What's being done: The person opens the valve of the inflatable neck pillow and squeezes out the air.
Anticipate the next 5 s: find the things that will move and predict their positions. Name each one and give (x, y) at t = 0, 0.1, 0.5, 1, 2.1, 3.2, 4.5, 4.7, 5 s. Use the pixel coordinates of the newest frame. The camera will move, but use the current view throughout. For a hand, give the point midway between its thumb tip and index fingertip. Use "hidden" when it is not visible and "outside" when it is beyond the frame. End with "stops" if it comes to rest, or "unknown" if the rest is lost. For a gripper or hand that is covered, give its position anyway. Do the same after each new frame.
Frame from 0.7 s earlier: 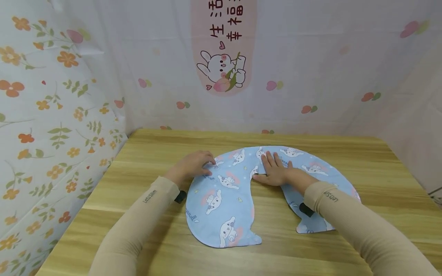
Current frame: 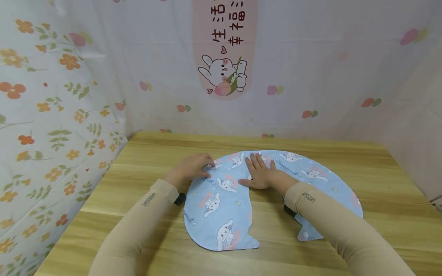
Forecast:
right hand: (244, 168) (242, 168) (236, 171) (225, 174) unknown

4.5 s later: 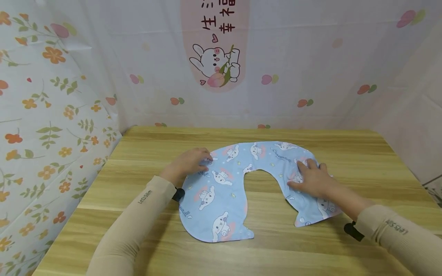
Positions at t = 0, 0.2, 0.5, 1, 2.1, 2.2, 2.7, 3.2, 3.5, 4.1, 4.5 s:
right hand: (295, 174) (296, 176) (295, 177) (289, 173) (277, 160) (277, 161) (279, 168) (286, 163) (285, 165) (280, 165) (282, 163)

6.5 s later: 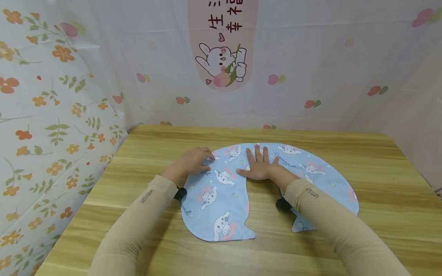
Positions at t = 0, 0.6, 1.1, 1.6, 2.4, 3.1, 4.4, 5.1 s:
left hand: (215, 166) (215, 166) (215, 166) (214, 165) (214, 166) (213, 186) (206, 193) (217, 186)
right hand: (244, 159) (235, 161) (228, 167) (221, 180) (218, 191) (224, 179) (240, 159) (224, 166)

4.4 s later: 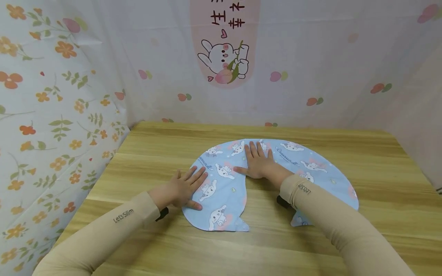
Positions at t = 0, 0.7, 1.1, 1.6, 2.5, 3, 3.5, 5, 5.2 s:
left hand: (208, 190) (218, 183) (216, 183) (216, 192) (206, 198) (196, 194) (196, 194) (205, 183) (206, 180)
right hand: (242, 157) (225, 163) (218, 162) (243, 150) (236, 160) (268, 161) (329, 178) (313, 189) (312, 186)

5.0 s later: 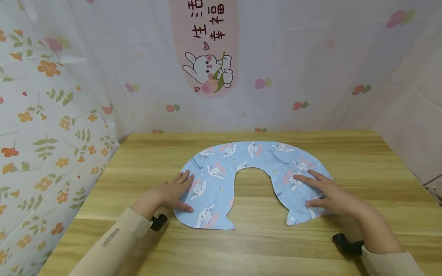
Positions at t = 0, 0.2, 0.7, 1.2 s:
left hand: (196, 193) (197, 189) (200, 179) unknown
right hand: (302, 192) (302, 189) (300, 181) unknown

